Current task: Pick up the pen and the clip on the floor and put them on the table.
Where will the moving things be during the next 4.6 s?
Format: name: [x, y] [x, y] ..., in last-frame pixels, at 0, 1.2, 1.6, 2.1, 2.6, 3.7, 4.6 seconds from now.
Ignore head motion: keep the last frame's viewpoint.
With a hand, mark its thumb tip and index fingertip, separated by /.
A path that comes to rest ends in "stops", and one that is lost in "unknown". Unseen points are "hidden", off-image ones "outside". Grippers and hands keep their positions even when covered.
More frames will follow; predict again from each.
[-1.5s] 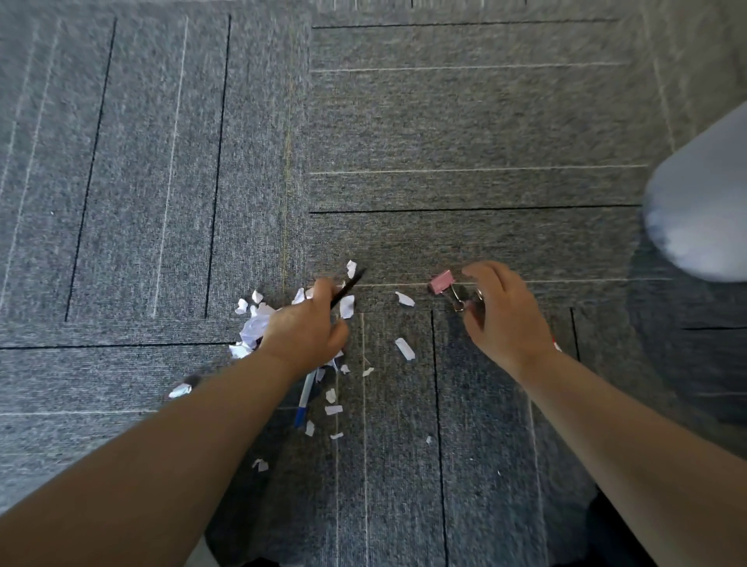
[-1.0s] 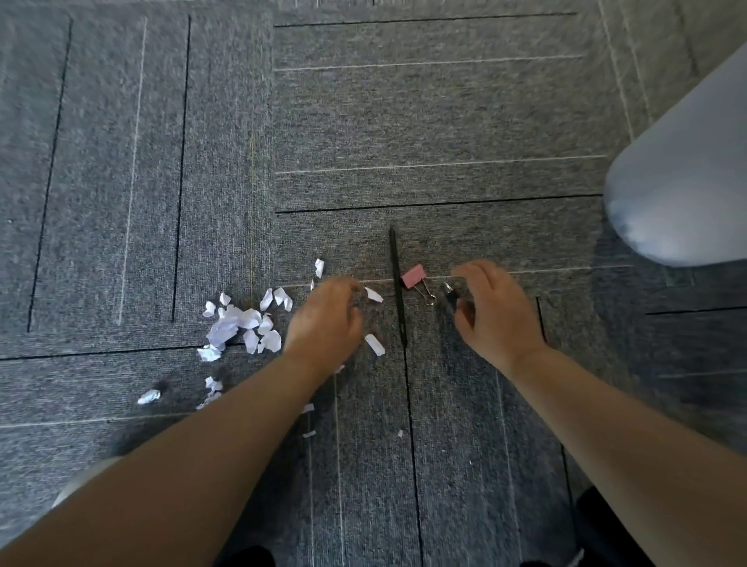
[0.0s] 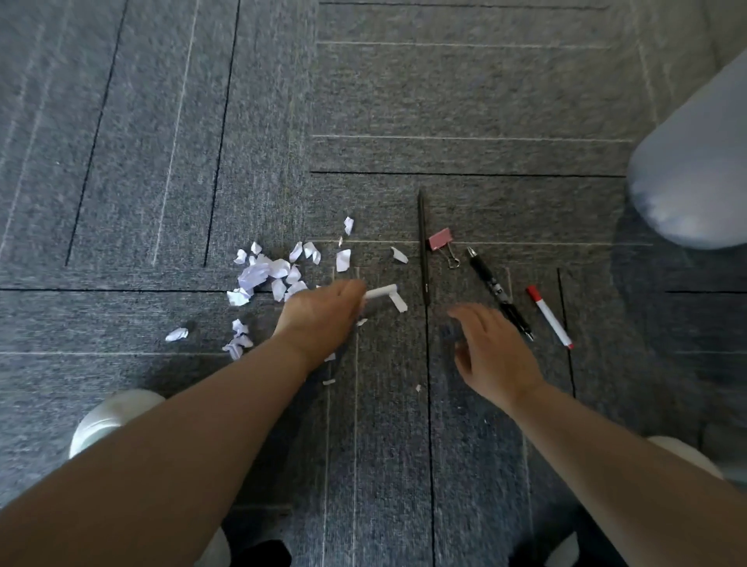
white marker with blue cap: [373, 293] [460, 275] stops
bunch of white paper scraps: [271, 278] [291, 288] [286, 294] [282, 317] [305, 340] [319, 349] [295, 341]
left hand: [364, 291]/[359, 281] [284, 321]/[273, 274] [247, 307]/[224, 260] [212, 325]/[195, 278] [276, 362]/[268, 299] [299, 389]/[296, 341] [280, 352]/[273, 329]
right hand: [461, 354]/[454, 315] [313, 314]/[319, 275] [308, 273]/[311, 230] [247, 260]/[238, 226] [341, 290]/[345, 263] [352, 360]/[372, 311] [289, 392]/[295, 309]

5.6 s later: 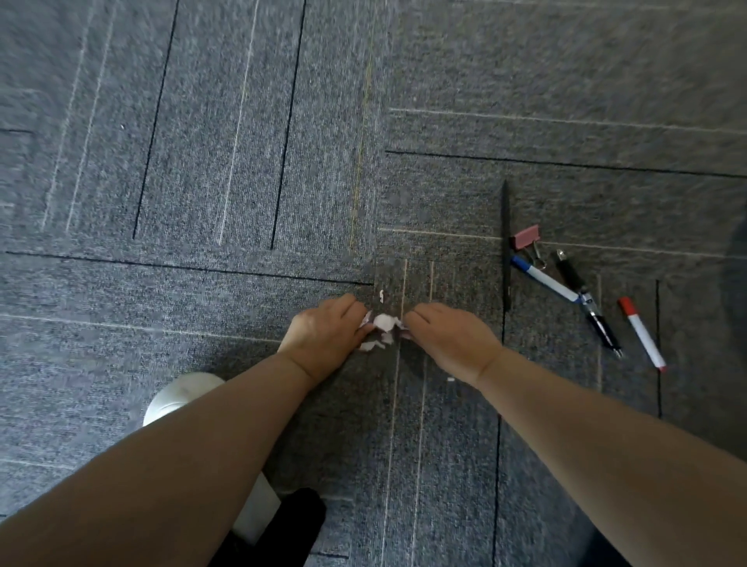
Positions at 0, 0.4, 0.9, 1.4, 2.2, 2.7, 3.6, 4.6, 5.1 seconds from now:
bunch of white paper scraps: [384, 326] [644, 164] outside stops
few small white paper scraps: hidden [383, 336] [383, 336] [383, 336] [383, 336] [401, 362] [372, 350] [374, 355] [372, 357]
left hand: [368, 323]/[348, 326] [580, 166]/[539, 175] outside outside [361, 327]/[349, 275] [341, 387]/[342, 340] [352, 390]/[344, 333] [344, 346]/[336, 342] [347, 327]/[340, 322]
right hand: [421, 347]/[413, 327] [684, 142]/[697, 156] outside outside [415, 319]/[410, 271] [403, 368]/[397, 339] [366, 381]/[386, 328] [390, 364]/[399, 361] [426, 369]/[435, 369]

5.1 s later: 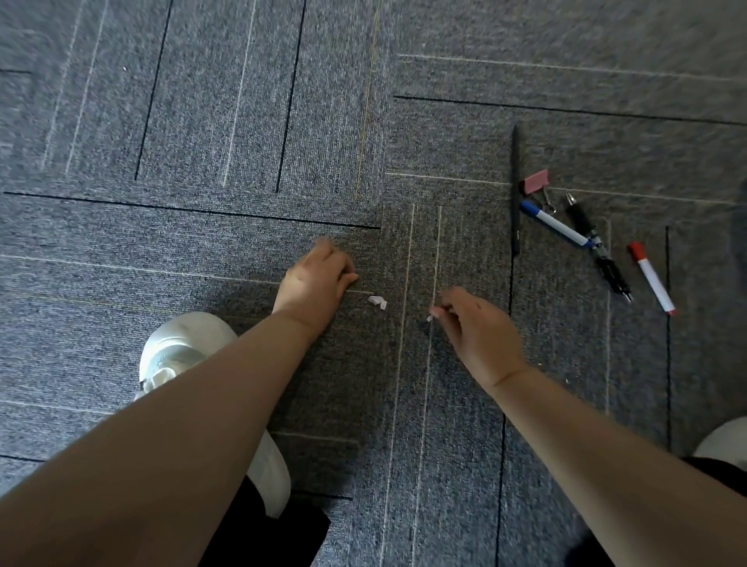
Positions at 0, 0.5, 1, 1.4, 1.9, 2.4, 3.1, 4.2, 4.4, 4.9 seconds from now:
thin black pencil: [515, 191] [515, 191] [515, 191] [515, 191] [515, 191] [515, 191] [515, 191] [515, 191] [515, 204] [511, 164]
black click pen: [599, 248] [599, 248] [599, 248] [599, 248] [599, 248] [599, 248] [599, 248] [599, 248] [599, 248] [582, 227]
white marker with red cap: [652, 278] [652, 278] [652, 278] [652, 278] [652, 278] [652, 278] [652, 278] [652, 278] [644, 270] [597, 230]
few small white paper scraps: [378, 302] [397, 313] [414, 314] [428, 316] hidden hidden hidden hidden hidden hidden
left hand: [353, 270]/[345, 267] [400, 340]/[393, 301] [412, 326]/[391, 330] [432, 323]/[421, 312] [464, 281]/[446, 287] outside outside [538, 169]/[527, 153] [532, 166]/[516, 164] [513, 178]/[505, 162]
right hand: [434, 307]/[442, 311] [449, 309]/[462, 315] [468, 319]/[478, 327] [490, 318]/[501, 323] [544, 296]/[557, 304] outside outside [659, 244]/[662, 230] [641, 271]/[648, 260] [590, 242]/[597, 216]

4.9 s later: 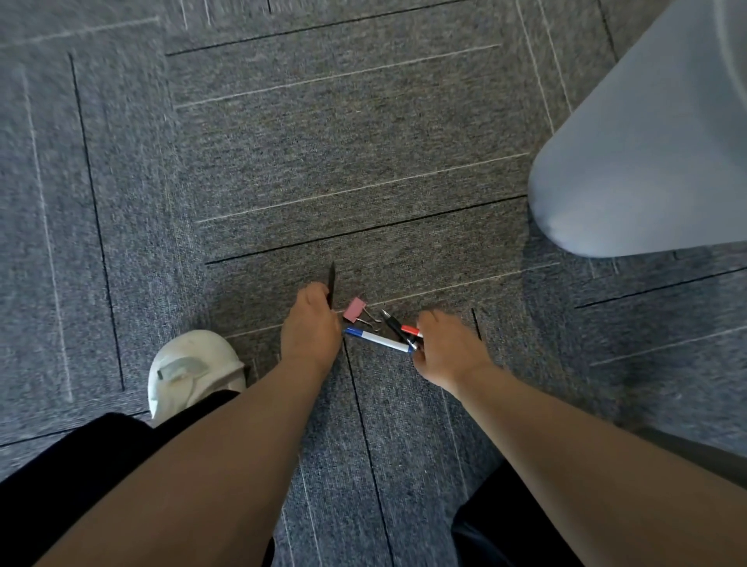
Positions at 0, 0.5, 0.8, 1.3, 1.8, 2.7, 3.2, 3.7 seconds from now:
thin black pencil: [329, 295] [340, 296] [337, 295] [357, 290] hidden hidden hidden hidden
black click pen: [403, 333] [397, 338] [392, 345] [463, 316] outside hidden hidden hidden
white marker with red cap: [416, 332] [392, 330] [390, 338] [463, 309] outside hidden hidden hidden
white marker with blue cap: [378, 339] [372, 338] [377, 344] [463, 297] outside hidden hidden hidden
left hand: [332, 310]/[324, 294] [360, 302]/[350, 282] [349, 301]/[338, 284] [369, 295]/[348, 296] unknown
right hand: [411, 349]/[415, 318] [386, 342]/[388, 315] [390, 346]/[390, 327] [460, 314]/[463, 296] outside unknown

